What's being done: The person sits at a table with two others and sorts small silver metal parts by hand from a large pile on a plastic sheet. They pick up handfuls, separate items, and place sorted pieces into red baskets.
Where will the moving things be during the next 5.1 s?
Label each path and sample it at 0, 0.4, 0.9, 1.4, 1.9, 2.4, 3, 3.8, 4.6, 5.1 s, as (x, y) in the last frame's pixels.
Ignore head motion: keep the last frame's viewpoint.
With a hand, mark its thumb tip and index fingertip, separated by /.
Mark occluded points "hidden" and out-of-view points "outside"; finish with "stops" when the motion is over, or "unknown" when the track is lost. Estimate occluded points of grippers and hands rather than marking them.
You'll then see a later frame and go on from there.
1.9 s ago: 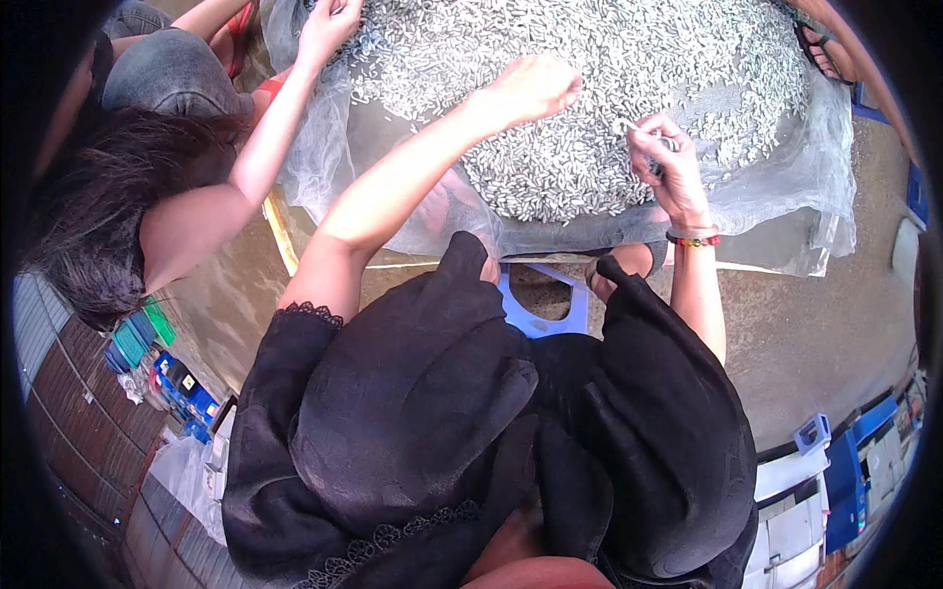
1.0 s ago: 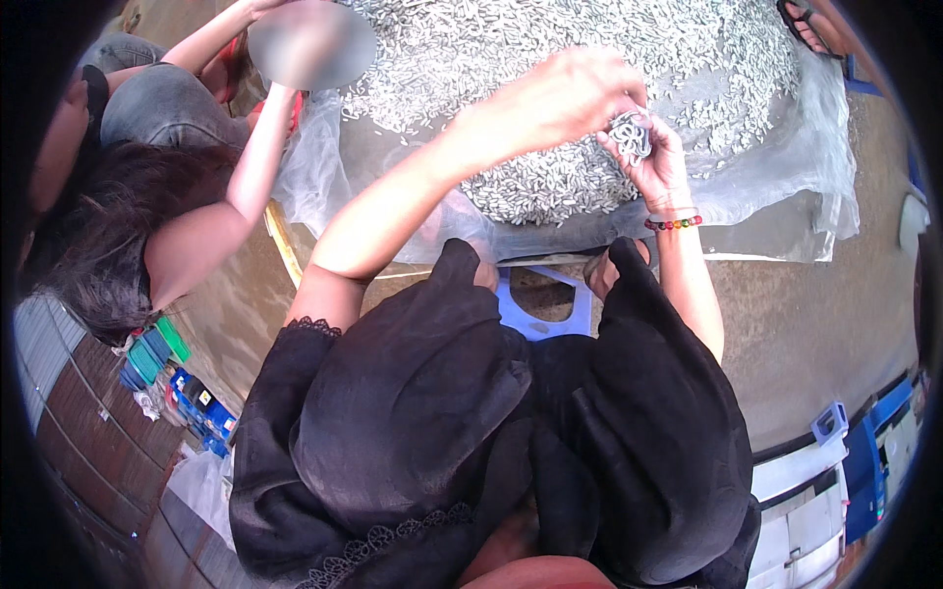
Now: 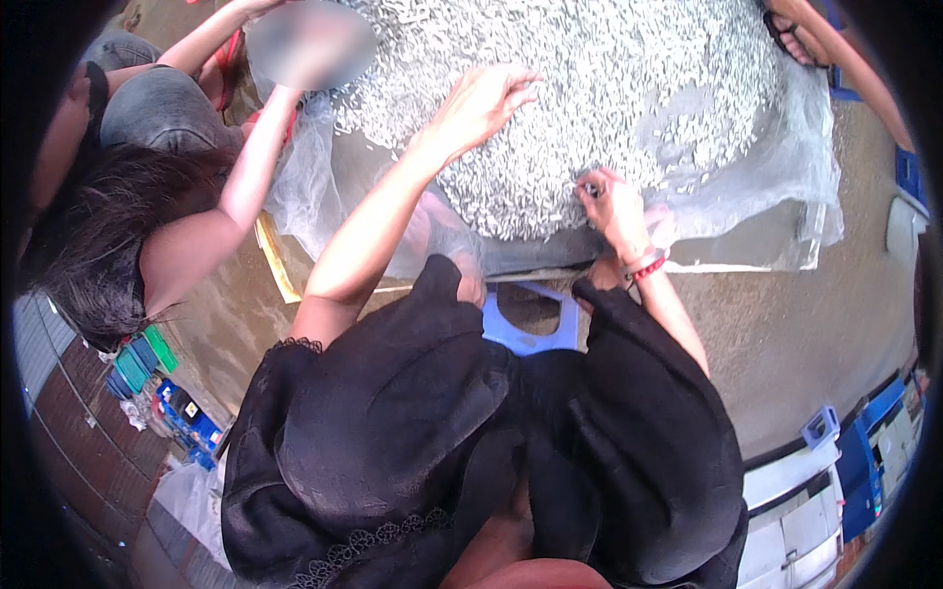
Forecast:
handful of silver metal hooks: (594, 188) (608, 182) (629, 175) (613, 168) (619, 131) (636, 109) (627, 124) hidden hidden hidden
left hand: (533, 96)/(532, 79) (600, 159)/(608, 147) (579, 77)/(586, 66) (605, 133)/(618, 118) (575, 75)/(594, 68) (554, 2)/outside (571, 51)/(569, 36) (566, 78)/(598, 53) (523, 116)/(521, 113) (528, 117)/(529, 117)
right hand: (579, 196)/(582, 183) (598, 155)/(589, 150) (631, 150)/(616, 137) (629, 136)/(614, 128) (627, 106)/(610, 104) (666, 77)/(637, 60) (646, 94)/(621, 86) (644, 70)/(653, 25) (596, 138)/(594, 135) (593, 134)/(588, 125)

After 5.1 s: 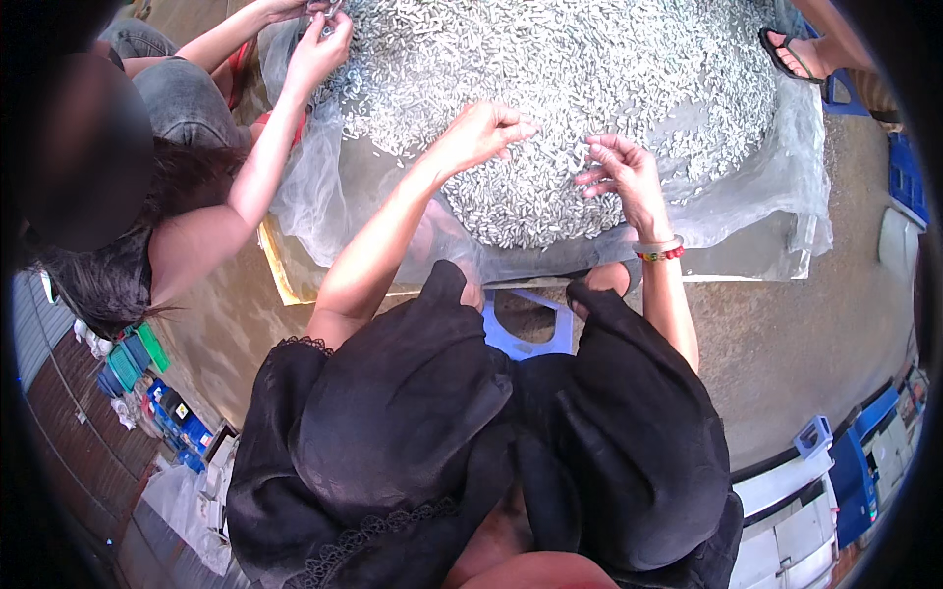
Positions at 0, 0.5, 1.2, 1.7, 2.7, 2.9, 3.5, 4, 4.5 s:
handful of silver metal hooks: (595, 165) (599, 162) (622, 167) (619, 152) (624, 147) (629, 150) (576, 162) (582, 162) (598, 165)
left hand: (534, 129)/(535, 129) (532, 128)/(544, 128) (571, 140)/(577, 135) (538, 141)/(535, 130) (539, 147)/(531, 143) (538, 135)/(530, 131) (554, 159)/(545, 144) (552, 156)/(544, 139) (537, 155)/(528, 149)
right hand: (595, 148)/(590, 139) (598, 160)/(596, 139) (633, 156)/(622, 148) (600, 152)/(606, 151) (634, 140)/(628, 137) (637, 136)/(617, 132) (579, 145)/(562, 140) (587, 149)/(579, 136) (615, 154)/(613, 135)

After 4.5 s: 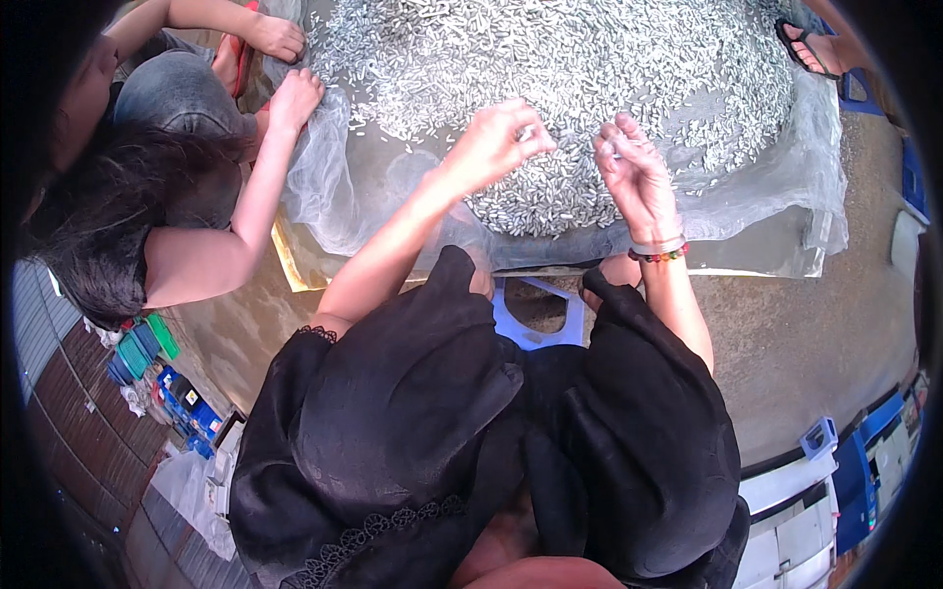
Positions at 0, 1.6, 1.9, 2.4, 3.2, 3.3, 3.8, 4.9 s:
handful of silver metal hooks: (613, 153) (665, 137) (565, 94) (670, 137) (660, 142) hidden hidden (579, 153)
small bunch of silver metal hooks: hidden hidden (497, 92) (416, 106) hidden hidden hidden hidden
left hand: (550, 141)/(541, 135) (552, 150)/(549, 137) (500, 75)/(497, 92) (423, 75)/(434, 80) (576, 147)/(571, 136) (544, 136)/(539, 125) (489, 138)/(461, 129) (510, 145)/(505, 133)
right hand: (632, 142)/(629, 123) (672, 120)/(655, 102) (558, 95)/(563, 91) (671, 122)/(663, 116) (651, 100)/(653, 125) (619, 99)/(630, 116) (524, 126)/(520, 111) (570, 152)/(580, 149)

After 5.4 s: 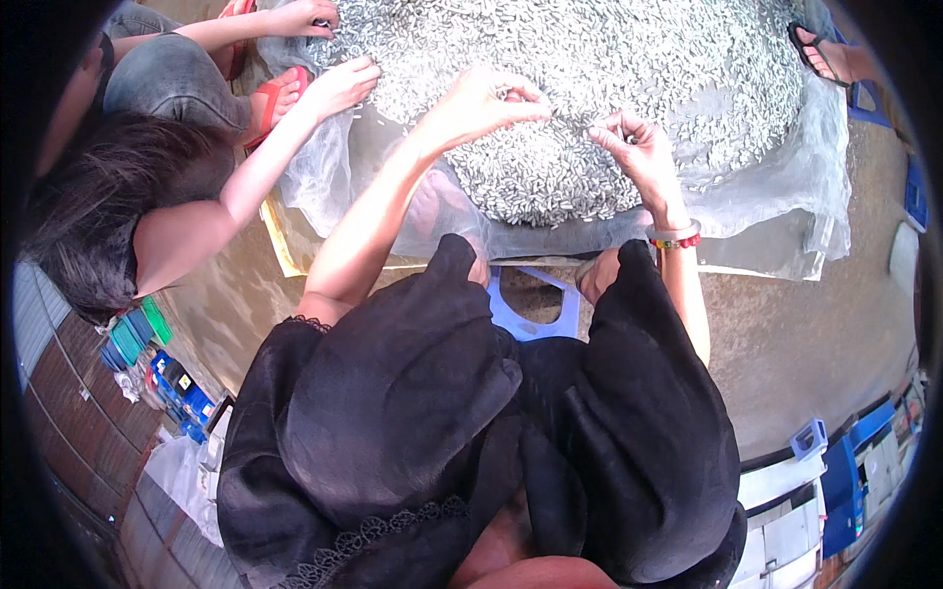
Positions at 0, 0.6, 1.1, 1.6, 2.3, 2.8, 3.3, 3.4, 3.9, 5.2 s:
handful of silver metal hooks: (626, 137) (616, 143) (583, 150) (587, 169) (705, 175) (659, 166) (639, 159) (632, 159) (632, 162) (606, 181)
small bunch of silver metal hooks: hidden hidden hidden hidden (523, 109) (495, 113) (467, 117) (507, 126) (553, 140) hidden
left hand: (544, 115)/(542, 108) (538, 111)/(543, 114) (563, 102)/(568, 105) (561, 113)/(556, 105) (526, 103)/(555, 102) (564, 150)/(563, 134) (488, 93)/(492, 93) (541, 108)/(549, 109) (594, 118)/(582, 140) (554, 174)/(547, 159)
right hand: (594, 134)/(597, 134) (595, 139)/(589, 137) (587, 124)/(568, 119) (587, 132)/(565, 137) (713, 160)/(698, 149) (635, 161)/(646, 165) (612, 150)/(617, 153) (604, 149)/(609, 153) (625, 138)/(610, 143) (599, 153)/(595, 152)

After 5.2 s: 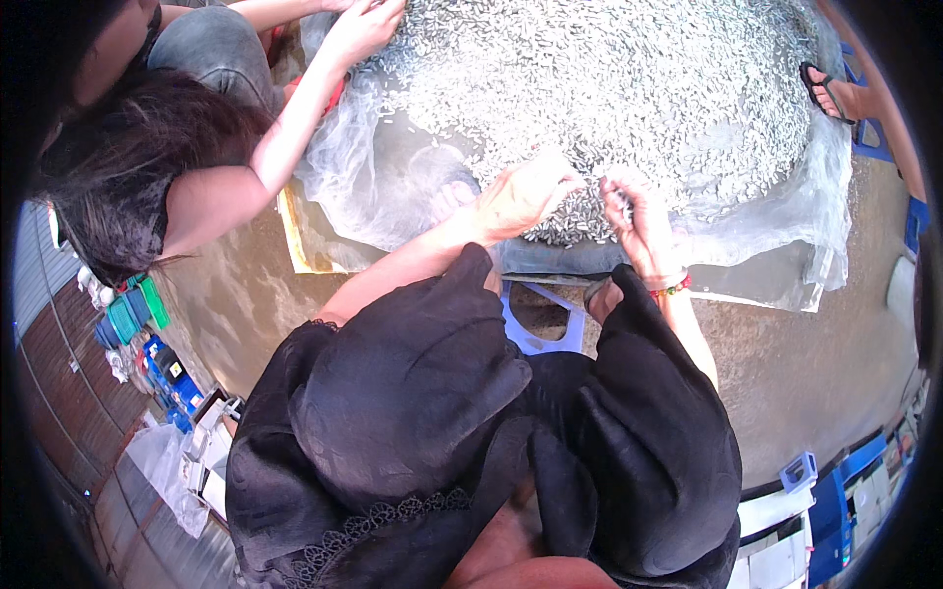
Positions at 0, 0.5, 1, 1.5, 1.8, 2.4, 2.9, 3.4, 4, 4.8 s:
handful of silver metal hooks: (622, 203) (622, 148) (578, 137) (642, 141) (622, 157) (643, 145) hidden hidden hidden hidden
left hand: (575, 193)/(570, 179) (468, 102)/(473, 107) (516, 133)/(517, 125) (523, 146)/(516, 140) (568, 130)/(559, 122) (594, 87)/(614, 56) (531, 135)/(552, 130) (505, 93)/(509, 76) (549, 150)/(554, 138) (538, 129)/(538, 120)
right hand: (617, 177)/(613, 176) (601, 120)/(597, 131) (559, 136)/(563, 136) (620, 118)/(626, 113) (628, 133)/(619, 131) (657, 119)/(640, 115) unknown

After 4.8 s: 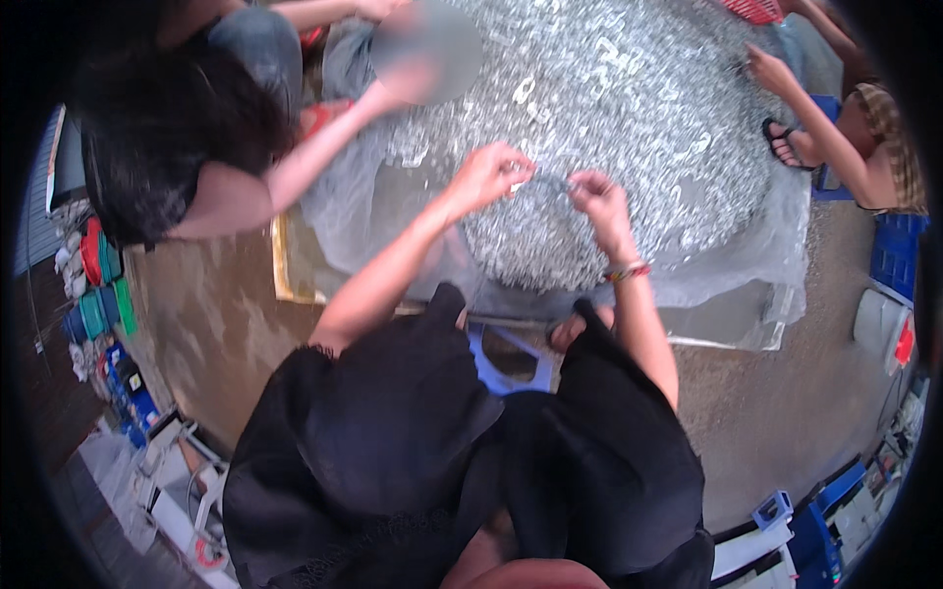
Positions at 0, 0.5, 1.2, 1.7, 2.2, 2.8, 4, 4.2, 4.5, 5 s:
left hand: (524, 182)/(525, 174) (521, 176)/(528, 160) (540, 162)/(543, 177) (530, 165)/(513, 176) (541, 168)/(522, 184) (523, 164)/(516, 192) (535, 170)/(551, 164) (539, 173)/(550, 162) (547, 188)/(548, 182) (536, 188)/(530, 180)
right hand: (570, 191)/(570, 179) (557, 173)/(544, 168) (564, 172)/(566, 166) (556, 179)/(552, 165) (553, 187)/(553, 178) (546, 189)/(541, 170) (585, 186)/(586, 151) (584, 185)/(576, 156) (582, 175)/(573, 150) (571, 190)/(567, 172)

